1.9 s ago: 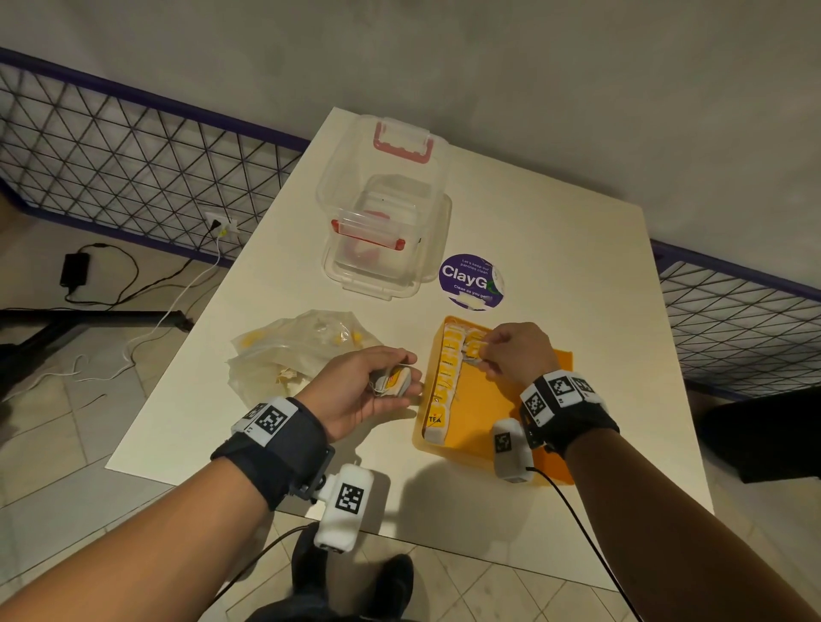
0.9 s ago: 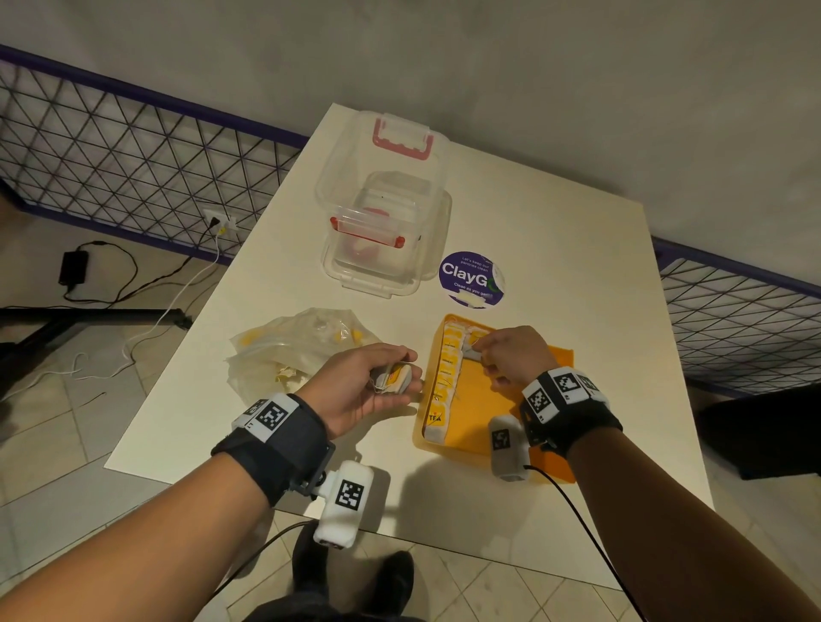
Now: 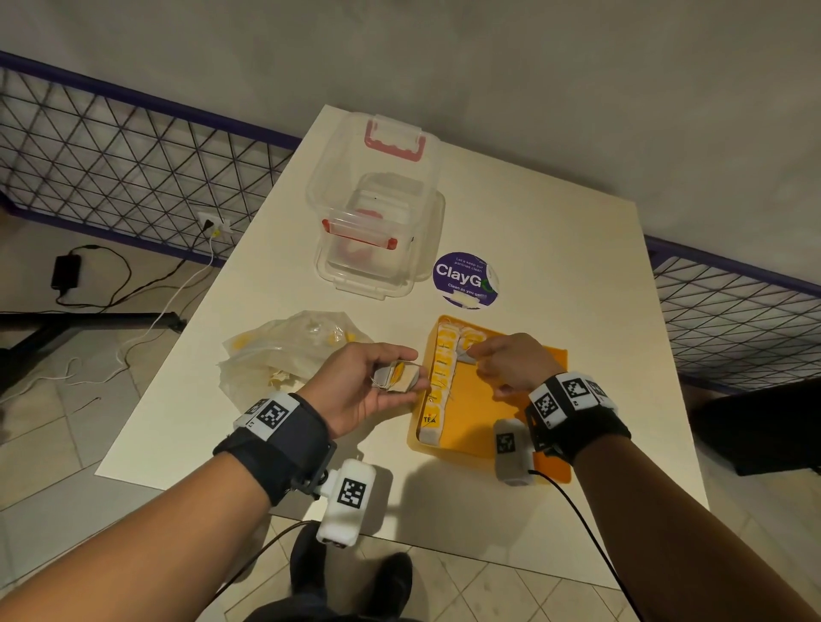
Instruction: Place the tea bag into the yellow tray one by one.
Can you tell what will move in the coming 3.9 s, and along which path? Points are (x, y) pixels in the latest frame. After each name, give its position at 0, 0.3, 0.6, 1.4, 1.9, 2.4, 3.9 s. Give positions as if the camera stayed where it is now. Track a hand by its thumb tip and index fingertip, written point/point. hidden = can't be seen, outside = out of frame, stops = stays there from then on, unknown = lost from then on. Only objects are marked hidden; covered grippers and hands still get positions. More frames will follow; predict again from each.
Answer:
tea bag with yellow tag: (398, 376) (394, 376) (395, 374) (401, 375) (424, 346) (457, 318) (468, 358)
left hand: (397, 358)/(417, 357) (395, 358)/(414, 357) (387, 333)/(414, 354) (401, 319)/(437, 349) (416, 328)/(421, 342) (414, 338)/(421, 337) (403, 336)/(421, 346)
right hand: (485, 370)/(467, 356) (484, 366)/(472, 357) (489, 366)/(472, 360) (408, 358)/(398, 347) (433, 345)/(432, 319) (468, 311)/(464, 311) (487, 353)/(495, 359)

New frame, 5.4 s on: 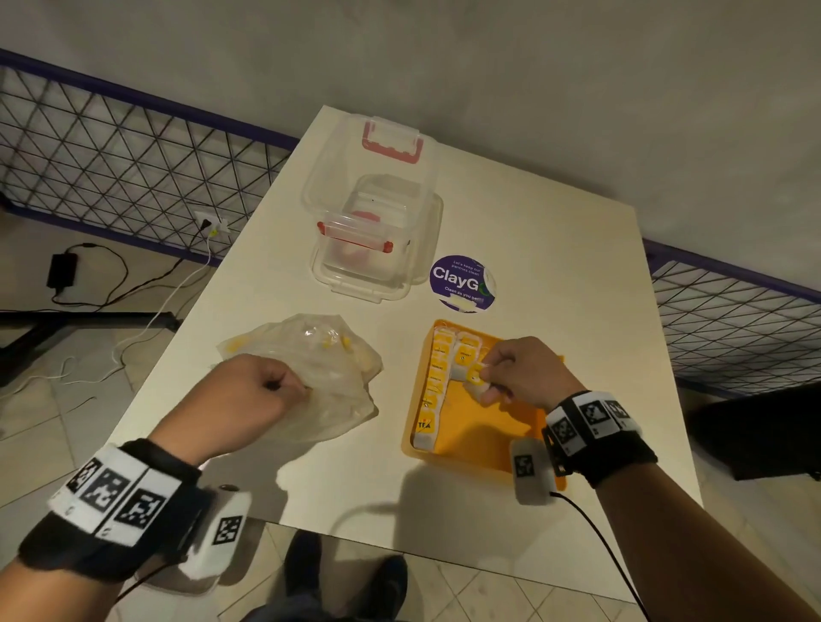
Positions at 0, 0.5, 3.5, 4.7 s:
clear plastic bag: (312, 372) (301, 371) (307, 365) (304, 316)
tea bag with yellow tag: (478, 386) (460, 379) (464, 373) (464, 373)
left hand: (299, 387)/(301, 404) (274, 406)/(303, 380) (350, 397)/(348, 379) (391, 300)/(406, 299)
right hand: (485, 372)/(485, 373) (473, 366)/(475, 371) (347, 348)/(337, 346) (404, 319)/(406, 315)

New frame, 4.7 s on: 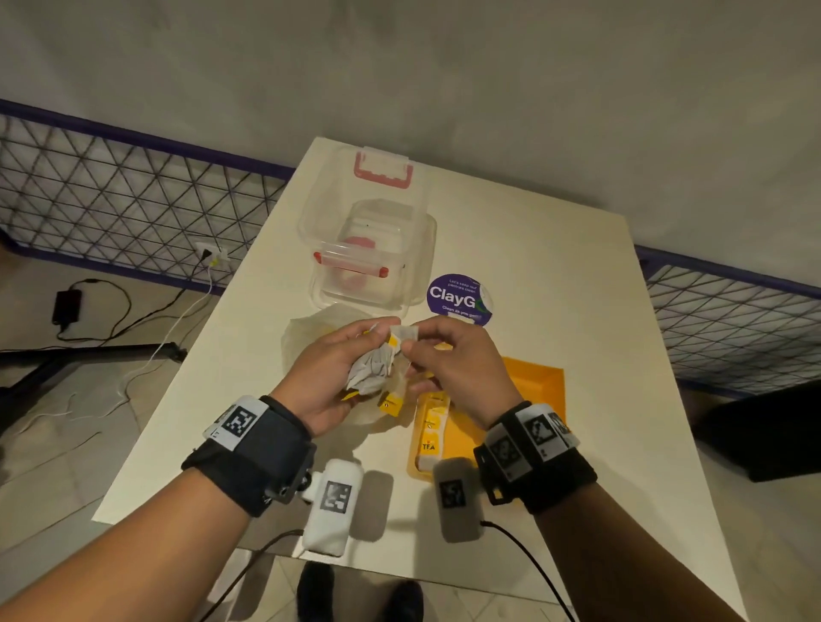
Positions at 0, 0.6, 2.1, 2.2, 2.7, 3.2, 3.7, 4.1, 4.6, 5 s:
bunch of tea bags: (373, 367) (369, 345) (364, 370) (364, 373) (361, 386) (370, 383) (372, 392) (369, 407) stops
tea bag with yellow tag: hidden hidden (407, 352) (409, 361) (421, 378) (434, 378) (458, 378) (473, 412) (468, 405) (461, 402)
left hand: (388, 326)/(404, 323) (381, 303)/(400, 300) (387, 329)/(397, 354) (389, 334)/(400, 357) (393, 346)/(418, 358) (404, 347)/(418, 362) (403, 354)/(416, 362) (395, 378)/(397, 384) (391, 384)/(392, 391) (393, 380)/(394, 391)
right hand: (402, 343)/(404, 339) (407, 382)/(404, 365) (423, 337)/(406, 329) (415, 346)/(396, 331) (426, 353)/(418, 353) (445, 363)/(441, 361) (455, 355)/(442, 341) (486, 403)/(482, 400) (478, 396)/(471, 392) (476, 397)/(475, 384)

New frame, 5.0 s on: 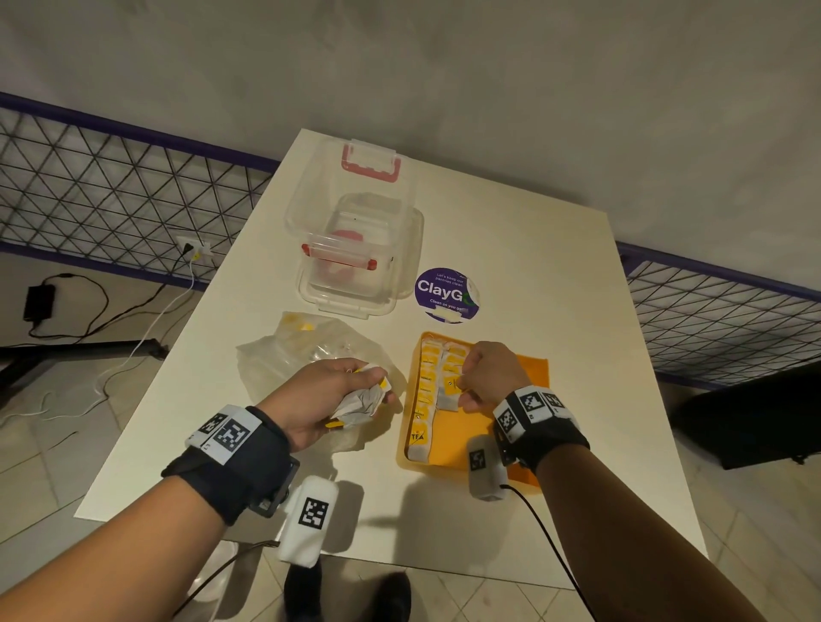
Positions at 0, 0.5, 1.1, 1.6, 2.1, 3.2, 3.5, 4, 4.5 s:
bunch of tea bags: (359, 401) (385, 393) (388, 405) (375, 405) (356, 407) (354, 413) (352, 414) (357, 412) (368, 408)
tea bag with yellow tag: hidden hidden (401, 370) (405, 365) (451, 342) (458, 419) (452, 408) (447, 405) (446, 413)
left hand: (382, 370)/(383, 383) (405, 358)/(418, 367) (418, 375)/(429, 367) (403, 368)/(423, 374) (380, 370)/(394, 374) (377, 381)/(391, 384) (378, 381)/(390, 387) (381, 370)/(393, 385) (374, 353)/(403, 378)
right hand: (464, 388)/(462, 375) (457, 357)/(451, 357) (420, 374)/(418, 374) (413, 363)/(416, 357) (471, 330)/(464, 336) (470, 402)/(468, 403) (468, 395)/(461, 395) (457, 390)/(460, 389) (435, 362)/(436, 363)

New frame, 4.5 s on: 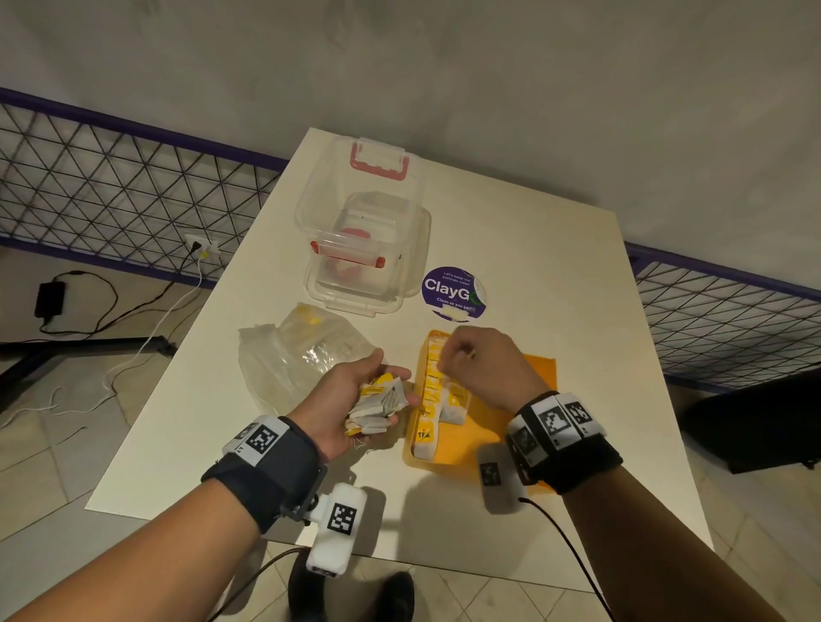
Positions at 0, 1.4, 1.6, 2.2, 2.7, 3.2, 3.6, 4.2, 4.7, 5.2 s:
bunch of tea bags: (376, 405) (378, 410) (376, 409) (374, 413) (373, 417) (377, 415) (378, 415) (383, 423) (379, 424) (377, 415)
tea bag with yellow tag: hidden (414, 379) (418, 372) (479, 400) (459, 421) stops
tea bag with yellow tag: hidden hidden hidden hidden hidden hidden hidden (385, 404) (399, 389) (409, 362)
left hand: (382, 350)/(411, 376) (407, 367)/(410, 368) (402, 370)/(408, 369) (394, 380)/(403, 379) (393, 383)/(402, 382) (395, 382)/(405, 383) (383, 364)/(409, 382) (384, 346)/(414, 386) (382, 338)/(419, 380) (408, 368)/(412, 364)
right hand: (443, 360)/(444, 361) (415, 379)/(422, 372) (427, 371)/(432, 368) (488, 383)/(487, 382) (465, 408)/(462, 405) (463, 396)/(458, 392) (462, 371)/(457, 365) (383, 406)/(389, 393) (409, 364)/(411, 367) (412, 365)/(415, 355)

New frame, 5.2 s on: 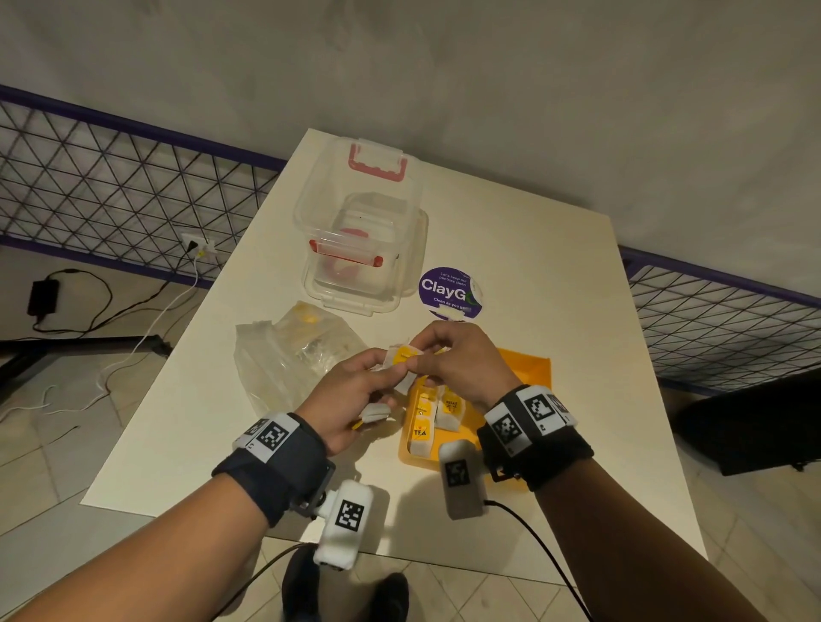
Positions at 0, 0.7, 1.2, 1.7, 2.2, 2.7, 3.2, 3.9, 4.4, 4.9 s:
bunch of tea bags: (373, 412) (364, 410) (364, 412) (366, 416) (367, 418) (376, 419) (369, 421) (370, 430) stops
tea bag with yellow tag: (405, 359) (458, 359) (462, 392) (452, 425) (449, 416) (450, 422) (450, 422) hidden hidden hidden
tea bag with yellow tag: hidden (390, 363) (389, 367) (390, 369) (394, 372) (406, 368) (444, 350) (454, 436) (447, 433) (444, 441)
left hand: (404, 366)/(409, 362) (389, 365)/(393, 367) (388, 370)/(392, 370) (389, 372)/(394, 371) (392, 373)/(398, 375) (405, 369)/(414, 371) (388, 375)/(408, 371) (391, 383)/(408, 383) (392, 384)/(409, 384) (389, 391)/(413, 387)
right hand: (409, 362)/(412, 353) (470, 351)/(470, 351) (470, 384)/(480, 381) (462, 419)/(462, 413) (454, 405)/(460, 398) (418, 355)/(422, 353) (450, 342)/(456, 346) (463, 429)/(462, 423) (448, 423)/(458, 415) (427, 402)/(426, 386)

